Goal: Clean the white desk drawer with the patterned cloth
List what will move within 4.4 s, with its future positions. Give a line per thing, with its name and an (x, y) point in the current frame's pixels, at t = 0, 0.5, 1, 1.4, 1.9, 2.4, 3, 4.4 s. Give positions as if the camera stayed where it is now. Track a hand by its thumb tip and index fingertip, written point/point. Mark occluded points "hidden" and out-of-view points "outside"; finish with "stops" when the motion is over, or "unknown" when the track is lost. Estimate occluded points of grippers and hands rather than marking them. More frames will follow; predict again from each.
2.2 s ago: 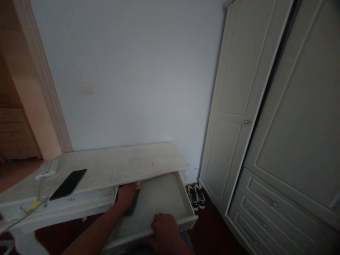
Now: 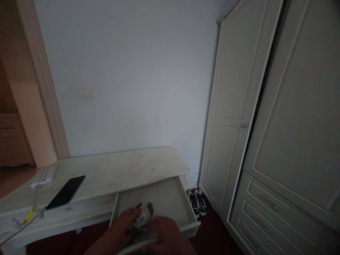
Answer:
gray patterned cloth: (141, 217) (134, 215) (159, 189) (162, 188) (134, 213) (153, 193) (160, 200) (142, 203)
left hand: (126, 238)/(142, 210) (124, 234)/(132, 234) (128, 235)/(132, 240) (129, 242)/(136, 241) (135, 253)/(135, 247) stops
right hand: outside/(147, 234) (130, 232)/(125, 222) (158, 194)/(161, 183) (159, 192)/(164, 181) (142, 227)/(135, 209) (148, 200)/(151, 186) (168, 212)/(160, 201) (143, 217)/(137, 201)

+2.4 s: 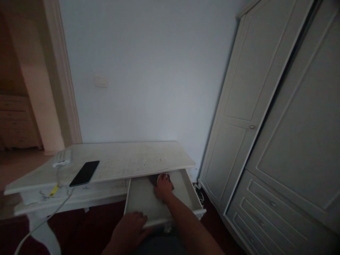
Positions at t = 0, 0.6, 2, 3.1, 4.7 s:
gray patterned cloth: (160, 182) (167, 189) (150, 190) (154, 204) (156, 207)
right hand: (155, 188)/(158, 176) (174, 200)/(166, 190) (151, 202)/(146, 188) (160, 213)/(150, 206) (168, 207)/(161, 209)

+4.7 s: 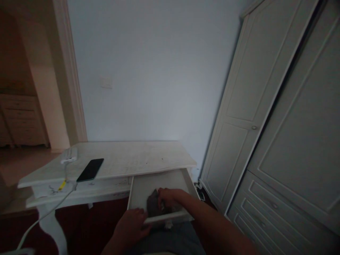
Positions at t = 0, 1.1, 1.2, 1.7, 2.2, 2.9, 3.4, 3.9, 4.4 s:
gray patterned cloth: (158, 203) (148, 188) (147, 187) (173, 181) (148, 201) (141, 200) (166, 183) (150, 202) (165, 182)

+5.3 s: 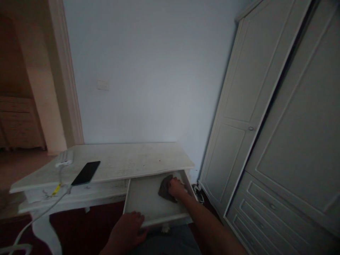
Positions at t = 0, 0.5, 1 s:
gray patterned cloth: (170, 188) (136, 205) (158, 205)
right hand: (170, 191)/(168, 187) (141, 216)/(136, 212) (161, 207)/(158, 208)

